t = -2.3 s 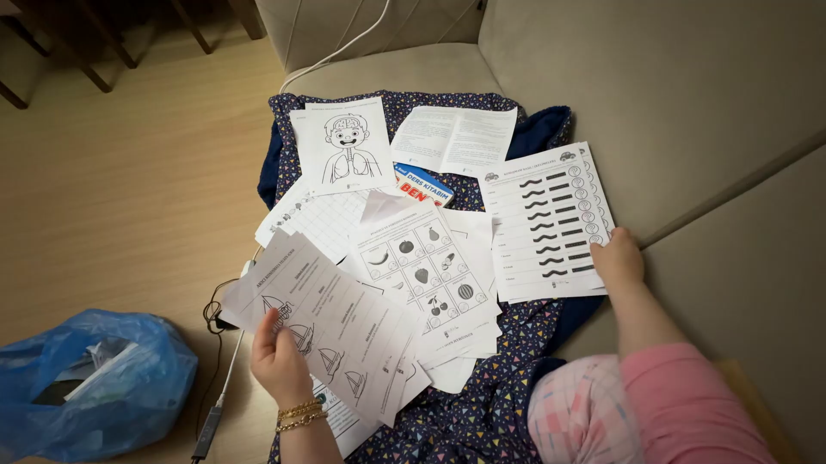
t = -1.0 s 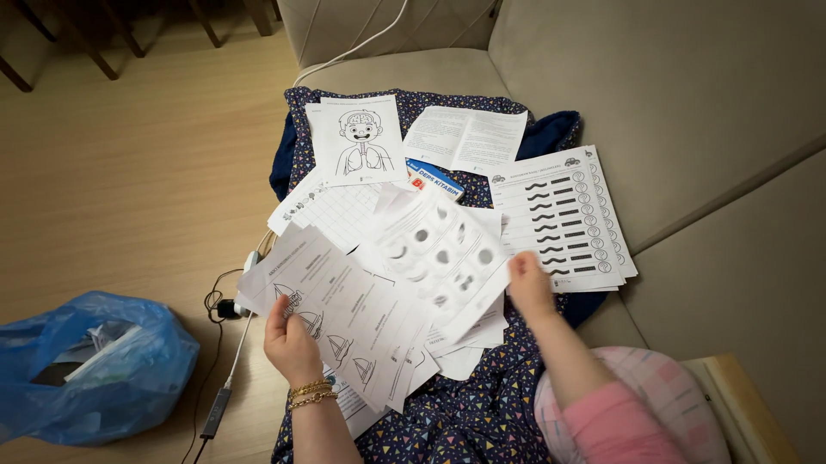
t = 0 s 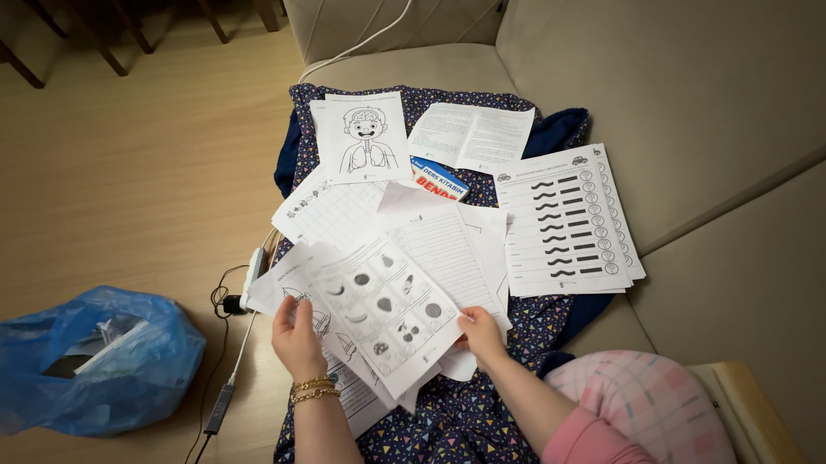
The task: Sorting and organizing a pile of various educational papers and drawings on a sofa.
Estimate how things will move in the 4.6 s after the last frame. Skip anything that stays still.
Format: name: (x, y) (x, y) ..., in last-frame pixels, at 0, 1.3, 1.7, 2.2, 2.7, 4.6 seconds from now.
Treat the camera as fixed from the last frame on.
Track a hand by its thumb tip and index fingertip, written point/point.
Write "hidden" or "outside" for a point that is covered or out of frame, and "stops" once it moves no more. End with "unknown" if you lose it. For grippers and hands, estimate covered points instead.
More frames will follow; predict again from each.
fruit worksheet: (385, 304) (449, 290) (451, 292) (451, 292) (452, 296) (463, 137)
lined tracing worksheet: (445, 255) (445, 255) (445, 255) (445, 255) (445, 255) (451, 271)
left hand: (305, 304)/(291, 297) (396, 315)/(367, 291) (423, 326)/(421, 317) (408, 318)/(405, 308) (423, 324)/(422, 322) (425, 331)/(407, 308)
right hand: (461, 322)/(458, 314) (497, 290)/(485, 272) (488, 304)/(478, 283) (495, 291)/(487, 273) (486, 302)/(481, 286) (430, 418)/(414, 397)

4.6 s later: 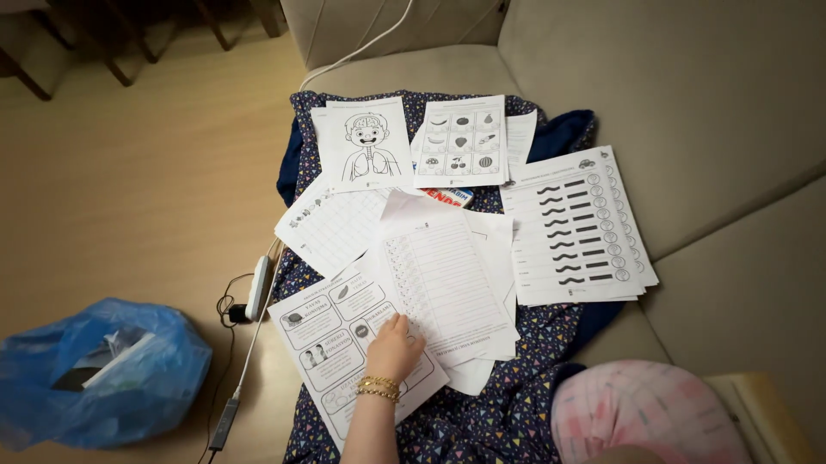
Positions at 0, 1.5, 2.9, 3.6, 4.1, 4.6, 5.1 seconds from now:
lined tracing worksheet: (441, 284) (398, 269) (366, 263) (370, 286) (361, 349) (416, 343) (281, 277)
lined tracing worksheet: hidden (465, 284) (455, 295) (530, 244) (464, 306) (435, 329) (285, 277)
left hand: (424, 338)/(406, 314) (409, 347)/(412, 334) (315, 319)/(309, 324) (326, 321)/(321, 315) (342, 325)/(337, 324) (365, 330)/(359, 328) (225, 309)/(228, 316)
right hand: (410, 440)/(397, 416) (457, 348)/(446, 324) (495, 337)/(521, 331) (622, 223)/(631, 221) (517, 214)/(513, 207) (456, 249)/(458, 243) (545, 272)/(542, 261)

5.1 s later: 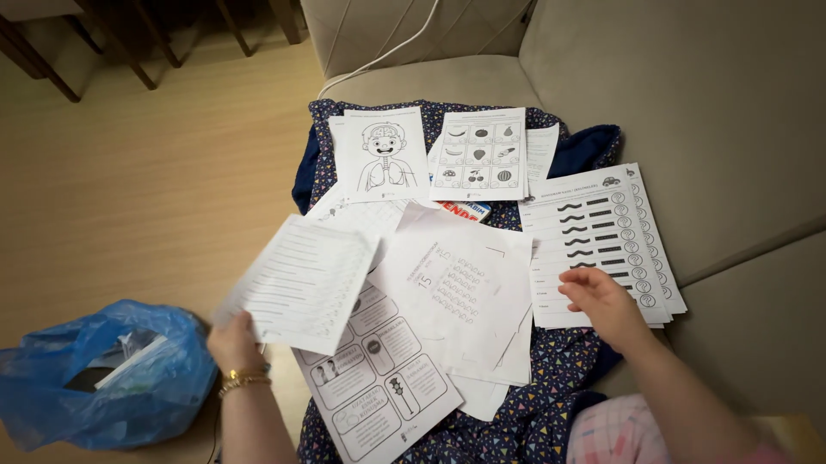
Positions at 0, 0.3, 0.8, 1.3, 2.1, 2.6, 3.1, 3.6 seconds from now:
lined tracing worksheet: (299, 284) (313, 259) (344, 224) stops
lined tracing worksheet: (303, 284) (316, 260) (346, 225) stops
number 15 handwriting sheet: (452, 286) (452, 286) (452, 286) (452, 234) (466, 264) (478, 264) (482, 252) (522, 321)
left hand: (244, 314)/(248, 320) (259, 281)/(259, 284) (296, 247)/(280, 250) (299, 239)/(264, 237) (458, 362)/(464, 324) (459, 320)/(428, 306) (426, 285)/(427, 296) (443, 347)/(444, 331)
right hand: (566, 289)/(562, 277) (558, 282)/(555, 271) (520, 275)/(534, 262) (471, 278)/(496, 253) (468, 279)/(488, 258) (471, 282)/(484, 266) (472, 272)/(483, 253) (482, 336)/(484, 331)

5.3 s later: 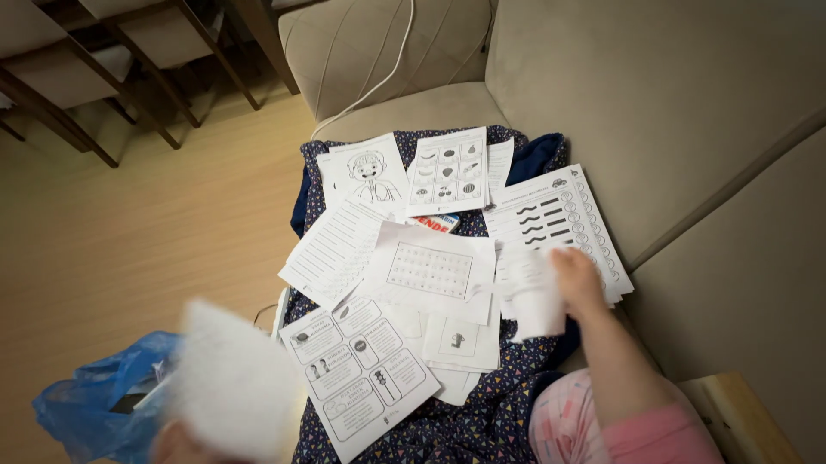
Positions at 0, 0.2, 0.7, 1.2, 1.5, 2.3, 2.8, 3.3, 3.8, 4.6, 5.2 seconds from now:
number 15 handwriting sheet: (232, 380) (395, 375) (492, 379) (478, 374) (483, 384) (475, 412) (393, 374) (455, 363) (467, 383) (489, 411) (493, 324)
left hand: (263, 428)/(263, 417) (356, 348)/(356, 351) (418, 349)/(411, 359) (437, 348)/(415, 322) (466, 362)/(451, 328) (470, 381)/(462, 391) (343, 345)/(351, 344) (418, 342)/(422, 338) (450, 372)/(442, 368) (465, 377)/(458, 395) (353, 331)/(366, 338)
right hand: (551, 256)/(563, 250) (490, 303)/(485, 293) (503, 310)/(484, 309) (496, 308)/(482, 311) (486, 352)/(484, 339) (479, 395)/(491, 393) (551, 280)/(542, 281) (487, 323)/(476, 320) (485, 365)/(475, 365) (475, 372)/(473, 378) (510, 291)/(504, 298)

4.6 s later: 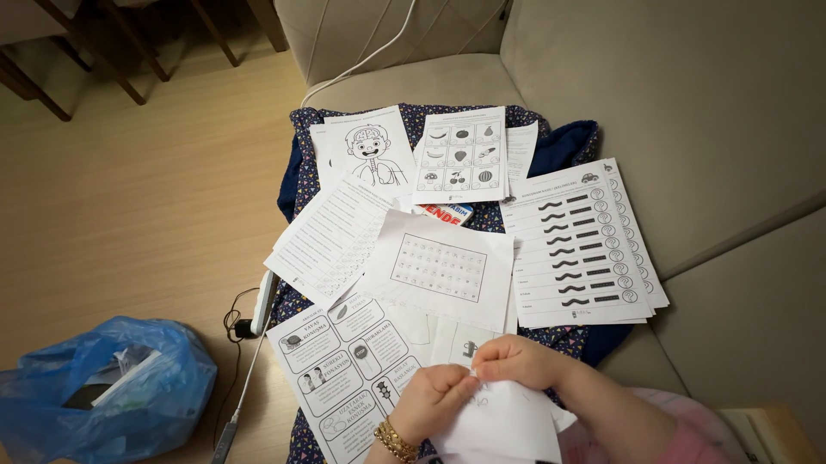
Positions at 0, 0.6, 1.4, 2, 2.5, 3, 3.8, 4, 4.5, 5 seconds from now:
number 15 handwriting sheet: (501, 419) (508, 328) (469, 390) (464, 396) (451, 433) stops
number grid sheet: (439, 267) (439, 267) (439, 267) (437, 262) (474, 367) (484, 429) (435, 355) (358, 371) (485, 370) (488, 391)
left hand: (475, 382)/(467, 401) (351, 325)/(365, 334) (452, 370)/(446, 352) (445, 396)/(436, 399) (419, 360)/(413, 339) (476, 439)/(470, 434) (316, 386)/(325, 379) (272, 367)/(284, 359) (400, 334)/(406, 331) (432, 358)/(431, 354)
right hand: (483, 374)/(481, 380) (522, 288)/(514, 294) (472, 361)/(457, 354) (498, 235)/(498, 228) (542, 374)/(529, 356) (501, 446)/(501, 436) (576, 269)/(572, 266) (611, 239)/(604, 244) (520, 288)/(523, 286) (553, 323)/(522, 327)

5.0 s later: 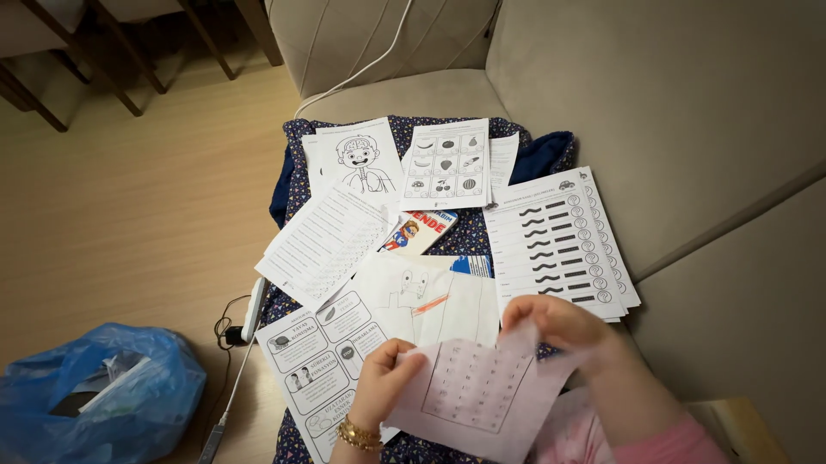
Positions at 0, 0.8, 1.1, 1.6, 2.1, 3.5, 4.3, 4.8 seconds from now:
number grid sheet: (474, 387) (505, 433) (503, 371) (429, 351) (452, 376) (432, 386) (460, 421) (454, 412)
child's pencil drawing with orange stripe: (429, 303) (429, 303) (429, 303) (429, 303) (429, 303) (429, 303) (428, 312) (435, 256)
left hand: (421, 359)/(421, 356) (463, 416)/(459, 415) (374, 354)/(375, 348) (371, 336)/(367, 330) (417, 347)/(410, 332) (392, 346)/(398, 355) (465, 428)/(459, 387) (470, 408)/(450, 358)
right hand: (534, 323)/(507, 327) (478, 407)/(487, 413) (506, 318)/(499, 318) (483, 315)/(480, 306) (471, 371)/(454, 367) (455, 335)/(455, 337) (449, 284)/(452, 279) (511, 257)/(499, 238)

